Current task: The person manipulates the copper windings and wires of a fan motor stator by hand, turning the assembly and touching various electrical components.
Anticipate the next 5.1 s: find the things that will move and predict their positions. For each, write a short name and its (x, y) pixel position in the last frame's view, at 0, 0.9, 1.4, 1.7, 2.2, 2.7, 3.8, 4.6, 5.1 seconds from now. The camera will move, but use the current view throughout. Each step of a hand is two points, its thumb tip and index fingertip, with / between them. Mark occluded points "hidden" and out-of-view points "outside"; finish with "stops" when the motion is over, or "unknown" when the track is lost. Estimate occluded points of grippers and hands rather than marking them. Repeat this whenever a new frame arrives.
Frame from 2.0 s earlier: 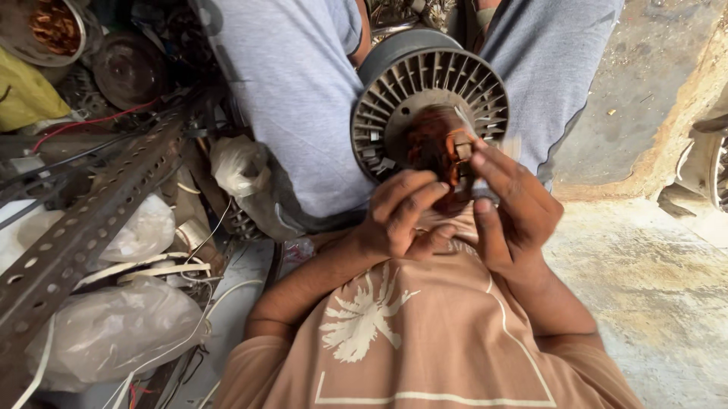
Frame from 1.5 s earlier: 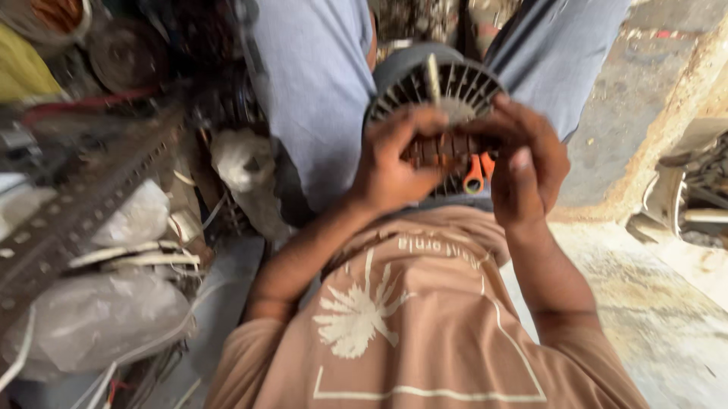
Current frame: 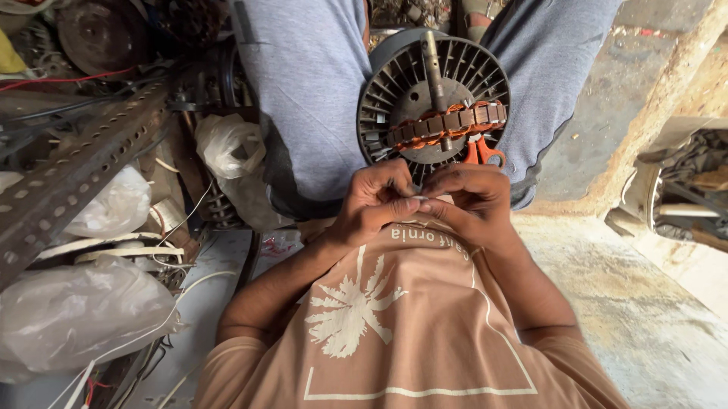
copper-wound fan stator with shaft: (446, 125) (455, 111) (454, 113) (455, 119) (452, 119) (454, 119) (450, 141) (446, 140) (445, 135)
small white insulation strip: (423, 198) (481, 131) (473, 122) (469, 124) (466, 120) (511, 118) (471, 160) (458, 156) (454, 154)
left hand: (415, 203)/(406, 206) (450, 138)/(457, 128) (452, 147)/(461, 134) (455, 151)/(461, 135) (451, 152)/(458, 136) (456, 146)/(451, 128) (451, 158)/(443, 133) (444, 153)/(435, 140) (445, 151)/(436, 137)
right hand: (422, 208)/(426, 195) (488, 126)/(494, 131) (494, 119)/(490, 116) (482, 121)/(483, 114) (470, 124)/(475, 110) (509, 121)/(522, 123) (477, 155)/(484, 157) (465, 154)/(469, 152) (459, 148)/(462, 151)

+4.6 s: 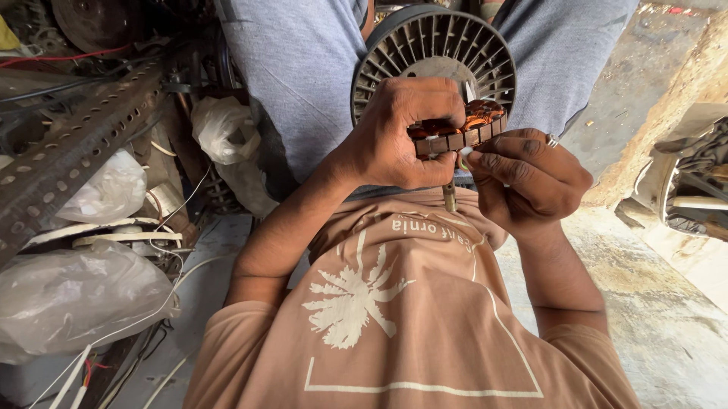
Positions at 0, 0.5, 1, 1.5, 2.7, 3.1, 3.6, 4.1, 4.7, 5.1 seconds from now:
copper-wound fan stator with shaft: (453, 134) (449, 131) (442, 121) (438, 102) (453, 119) (446, 134) (446, 122) (446, 122) (446, 122) (427, 108)
small white insulation strip: hidden hidden hidden hidden hidden hidden hidden hidden (409, 186) (468, 136)
left hand: (450, 149)/(440, 134) (451, 146)/(442, 132) (437, 159)/(445, 121) (451, 154)/(448, 127) (444, 183)/(439, 154) (441, 147)/(429, 107) (376, 137)/(366, 131) (390, 142)/(383, 141) (402, 186)/(404, 174) (433, 142)/(431, 131)
right hand: (472, 150)/(476, 148) (466, 143)/(470, 147) (464, 145)/(464, 142) (463, 159)/(478, 138) (461, 178)/(508, 131) (477, 155)/(520, 119) (515, 135)/(547, 104) (509, 155)/(518, 149) (418, 193)/(421, 192) (474, 131)/(484, 137)

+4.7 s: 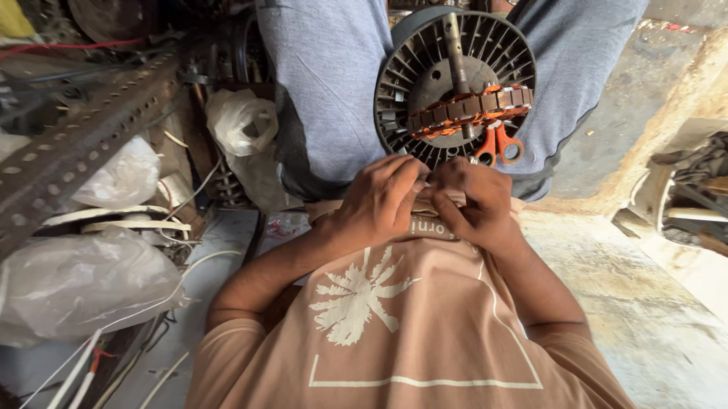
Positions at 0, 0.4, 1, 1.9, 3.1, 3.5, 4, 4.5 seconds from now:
copper-wound fan stator with shaft: (470, 110) (457, 99) (456, 94) (441, 103) (419, 111) (420, 108) (422, 98) (426, 87)
small white insulation strip: (427, 183) (492, 132) (468, 122) (459, 121) (457, 132) (456, 125) (450, 127) (457, 123)
left hand: (418, 183)/(420, 171) (455, 138)/(456, 125) (458, 151)/(464, 130) (457, 147)/(466, 129) (456, 128)/(436, 68) (445, 122)/(443, 63) (459, 140)/(428, 84) (459, 133)/(448, 105)
right hand: (435, 190)/(440, 189) (498, 127)/(509, 134) (479, 111)/(480, 115) (470, 112)/(460, 112) (467, 129)/(461, 129) (461, 124)/(463, 119) (452, 130)/(470, 125) (452, 124)/(475, 125)

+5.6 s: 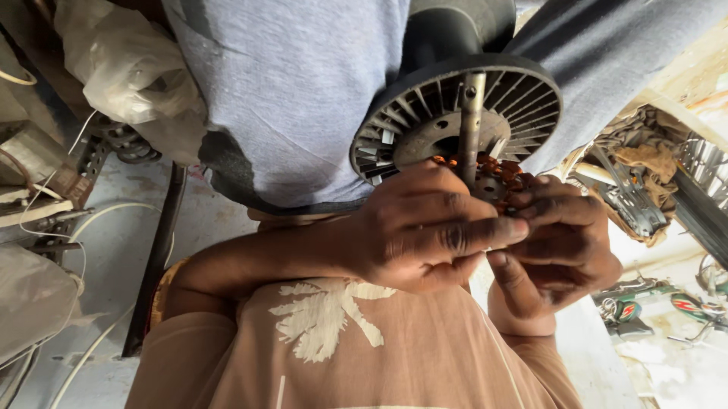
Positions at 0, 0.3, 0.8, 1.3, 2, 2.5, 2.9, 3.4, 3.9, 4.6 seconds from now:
copper-wound fan stator with shaft: (475, 191) (480, 210) (481, 264) (437, 302) (491, 302) (485, 295) (481, 293) (478, 302) (475, 309) (450, 301)
small white insulation strip: hidden hidden (499, 277) (452, 304) hidden hidden hidden hidden hidden (539, 259)
left hand: (491, 249)/(518, 220) (479, 245)/(538, 221) (477, 289)/(477, 274) (436, 305)/(435, 318) (516, 315)/(514, 290) (491, 310)/(486, 287) (480, 269)/(478, 255) (485, 308)/(483, 284) (453, 293)/(474, 282) (514, 275)/(517, 247)
right hand: (489, 248)/(514, 244) (497, 246)/(528, 246) (514, 277)/(556, 254) (450, 308)/(491, 282) (469, 297)/(584, 308) (466, 293)/(580, 281) (472, 327)/(570, 312) (466, 316)/(504, 296) (467, 339)/(504, 318) (448, 320)/(483, 299)

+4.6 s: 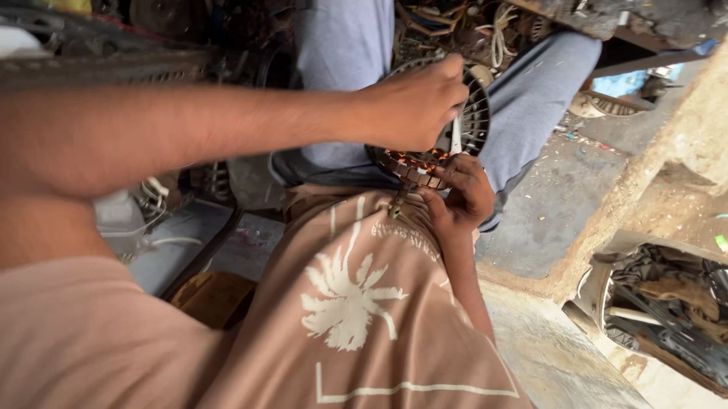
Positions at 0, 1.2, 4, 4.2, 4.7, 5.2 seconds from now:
copper-wound fan stator with shaft: (415, 167) (434, 97) (436, 101) stops
small white insulation strip: (457, 111) hidden (440, 102) (440, 98) (452, 115) (463, 133)
left hand: (447, 126)/(445, 112) (449, 115)/(440, 86) (445, 120)/(434, 96) (446, 123)/(431, 99) (443, 130)/(426, 108) (445, 129)/(440, 98)

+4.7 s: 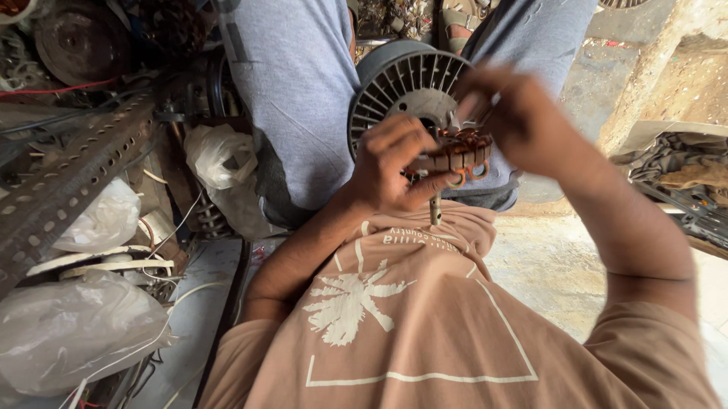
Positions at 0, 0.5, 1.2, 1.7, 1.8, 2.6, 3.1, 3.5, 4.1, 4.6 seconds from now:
copper-wound fan stator with shaft: (444, 152) (443, 152) (447, 152) (448, 152) (451, 150) (447, 146) (437, 141) (434, 138) (436, 144) (437, 144)
small white insulation strip: (465, 165) (483, 182) (462, 174) (459, 177) (459, 175) (453, 173) (449, 172) (445, 173) (447, 177) (448, 181)
left hand: (458, 179)/(430, 155) (461, 182)/(444, 141) (443, 176)/(445, 143) (440, 177)/(439, 152) (440, 172)/(437, 153) (440, 174)/(438, 147) (445, 186)/(439, 144) (438, 182)/(439, 146) (446, 186)/(442, 147) (446, 188)/(445, 151)
right hand: (472, 103)/(467, 99) (492, 186)/(511, 169) (467, 170)/(474, 175) (468, 172)/(469, 174) (465, 169)/(470, 170) (451, 164)/(457, 166) (451, 172)/(472, 170) (441, 170)/(465, 176) (451, 175)/(459, 175) (451, 181)/(466, 180)

